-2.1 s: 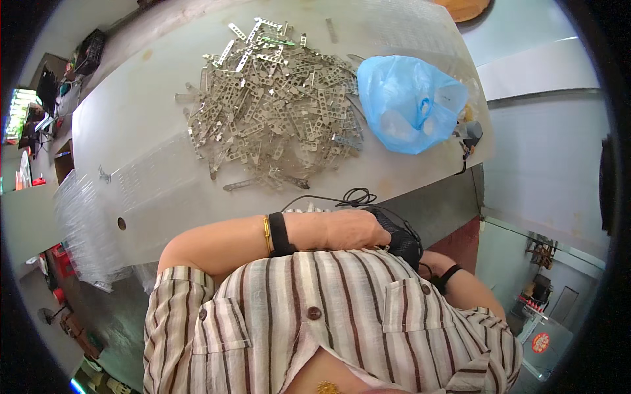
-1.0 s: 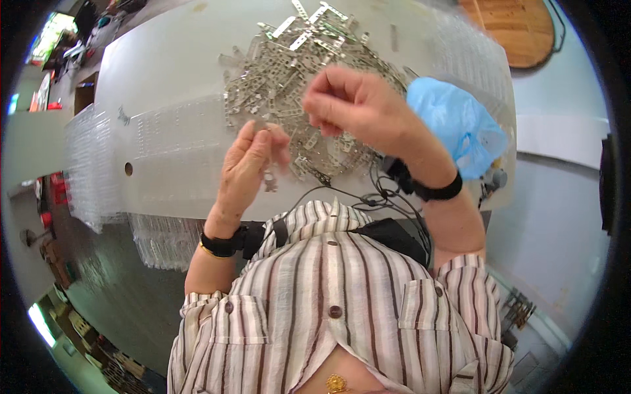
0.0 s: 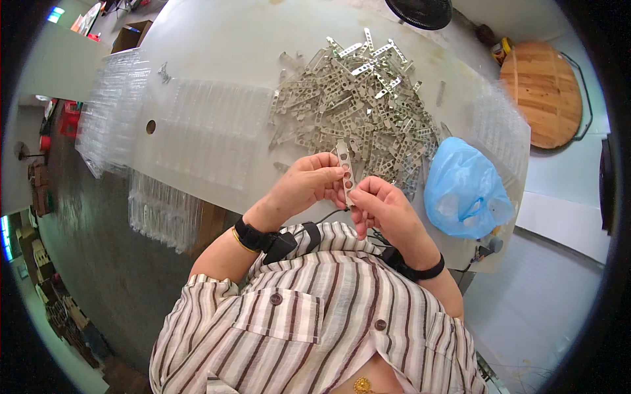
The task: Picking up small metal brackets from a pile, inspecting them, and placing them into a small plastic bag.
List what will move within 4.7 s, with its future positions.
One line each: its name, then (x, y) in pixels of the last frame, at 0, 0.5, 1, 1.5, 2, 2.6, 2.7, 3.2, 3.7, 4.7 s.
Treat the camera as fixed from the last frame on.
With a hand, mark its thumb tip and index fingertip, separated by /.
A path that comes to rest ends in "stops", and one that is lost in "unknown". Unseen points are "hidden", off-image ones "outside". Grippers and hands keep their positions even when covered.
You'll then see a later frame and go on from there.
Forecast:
perforated metal bracket: (346, 174) (347, 181) (346, 181) (350, 183) (354, 181) (345, 186) (347, 183) (316, 172) (317, 174) (307, 169)
left hand: (340, 167)/(346, 170) (341, 177)/(344, 181) (341, 177)/(344, 180) (346, 180)/(346, 184) (348, 179)/(349, 183) (330, 171)/(335, 171) (328, 170)/(333, 169) (320, 168)/(317, 169) (316, 162)/(319, 160) (311, 158)/(308, 158)
right hand: (355, 190)/(356, 199) (353, 215)/(356, 212) (353, 214)/(356, 213) (354, 216)/(358, 215) (359, 217)/(361, 215) (358, 195)/(351, 191) (362, 189)/(352, 188) (323, 202)/(326, 190) (371, 148)/(373, 152) (362, 143)/(367, 145)

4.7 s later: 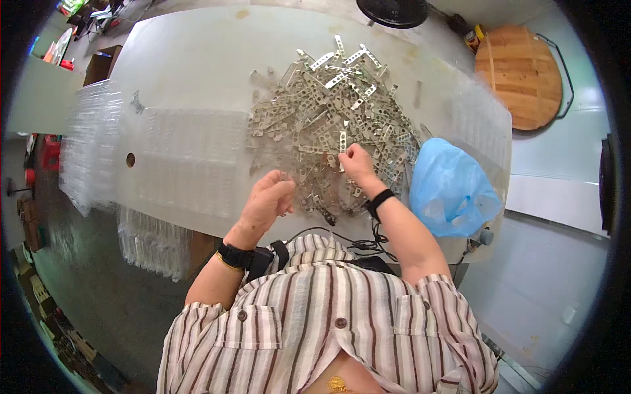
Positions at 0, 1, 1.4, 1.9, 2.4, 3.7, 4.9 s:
perforated metal bracket: (289, 194) (304, 198) (320, 190) (322, 182) hidden (319, 204) (320, 196)
perforated metal bracket: (343, 144) (331, 172) (345, 193) (344, 193) (343, 186) (341, 210) (333, 199)
left hand: (291, 183)/(289, 183) (310, 188)/(312, 194) (331, 195)/(332, 200) (335, 188)/(337, 191) (335, 182)/(336, 186) (319, 200)/(330, 200) (332, 202)/(328, 202)
right hand: (342, 155)/(347, 156) (339, 176)/(337, 175) (347, 187)/(352, 192) (344, 190)/(351, 194) (344, 182)/(351, 186) (344, 205)/(345, 209) (342, 191)/(336, 193)

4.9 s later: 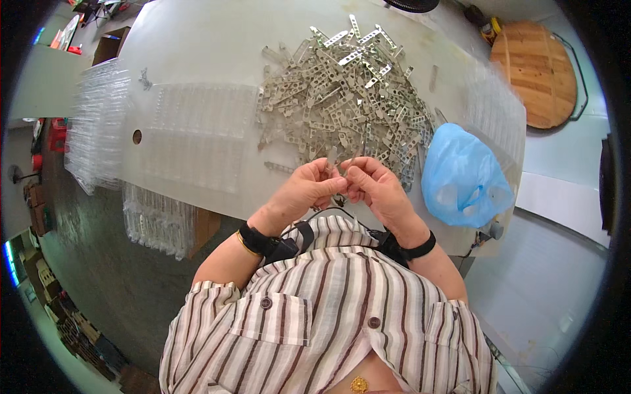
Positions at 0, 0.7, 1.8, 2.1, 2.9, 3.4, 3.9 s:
perforated metal bracket: (330, 171) (330, 163) (326, 179) (322, 182) (324, 181) (336, 186) (336, 186)
perforated metal bracket: (344, 175) (355, 155) (354, 182) (353, 185) (351, 184) (353, 185) (348, 186)
left hand: (342, 178)/(339, 179) (348, 167)/(344, 171) (324, 168)/(333, 173) (322, 171)/(330, 177) (324, 170)/(335, 174) (335, 176)/(343, 176) (336, 175)/(340, 179)
right hand: (354, 167)/(347, 170) (356, 158)/(347, 162) (354, 179)/(357, 183) (354, 182)/(356, 186) (353, 180)/(355, 184) (354, 183)/(356, 186) (347, 186)/(348, 189)

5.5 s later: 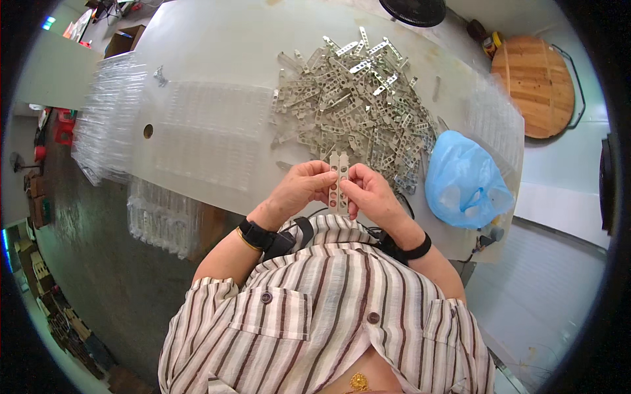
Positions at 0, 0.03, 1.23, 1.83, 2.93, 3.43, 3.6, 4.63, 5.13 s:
perforated metal bracket: (333, 182) (334, 182) (328, 182) (303, 169) (321, 165) (320, 164) (316, 162) (309, 169) (315, 175)
perforated metal bracket: (343, 183) (344, 183) (338, 175) (326, 165) (330, 165) (330, 166) (331, 165) (332, 170) (323, 171)
left hand: (334, 172)/(337, 177) (335, 172)/(338, 177) (332, 174)/(334, 159) (304, 147)/(311, 150) (317, 147)/(324, 153) (317, 146)/(322, 153) (313, 145)/(320, 151) (310, 153)/(314, 153) (319, 153)/(321, 153)
right hand: (343, 182)/(346, 186) (344, 183)/(347, 186) (339, 177)/(341, 172) (329, 163)/(332, 164) (332, 166)/(335, 168) (330, 165)/(334, 167) (332, 165)/(336, 167) (334, 169)/(336, 171) (326, 171)/(329, 173)

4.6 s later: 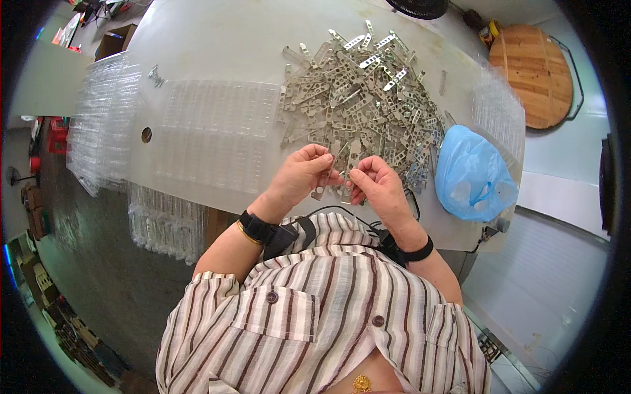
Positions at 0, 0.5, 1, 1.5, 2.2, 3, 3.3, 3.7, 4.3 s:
perforated metal bracket: (326, 170) (333, 177) (344, 173) (349, 174) (350, 160) (345, 163) stops
perforated metal bracket: (351, 171) (341, 173) (350, 168) (354, 172) (354, 157) (347, 159) stops
left hand: (327, 154)/(330, 154) (336, 153)/(338, 154) (349, 159)/(348, 162) (348, 167)/(346, 172) (330, 166)/(328, 161) (325, 164)/(322, 140) (318, 159)/(324, 140) (310, 155)/(322, 143) (316, 160)/(322, 146)
right hand: (354, 170)/(356, 173) (346, 173)/(347, 175) (346, 169)/(344, 174) (356, 168)/(356, 166) (372, 162)/(373, 161) (370, 171)/(368, 165) (369, 169)/(366, 164) (369, 169)/(366, 164) (370, 168)/(364, 157)

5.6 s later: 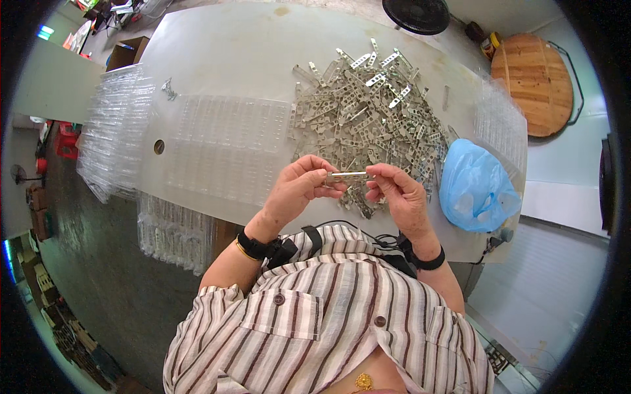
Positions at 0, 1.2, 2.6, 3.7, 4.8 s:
perforated metal bracket: (347, 179) (366, 181) (392, 205) (406, 201) (384, 196)
perforated metal bracket: (349, 174) (369, 178) (396, 203) (410, 199) (389, 194)
left hand: (323, 171)/(332, 166) (337, 178)/(341, 171) (388, 214)/(388, 208) (403, 212)/(399, 210) (381, 205)/(380, 201)
right hand: (380, 179)/(371, 170) (379, 186)/(380, 181) (459, 207)/(454, 208) (479, 189)/(481, 195) (508, 196)/(501, 201)

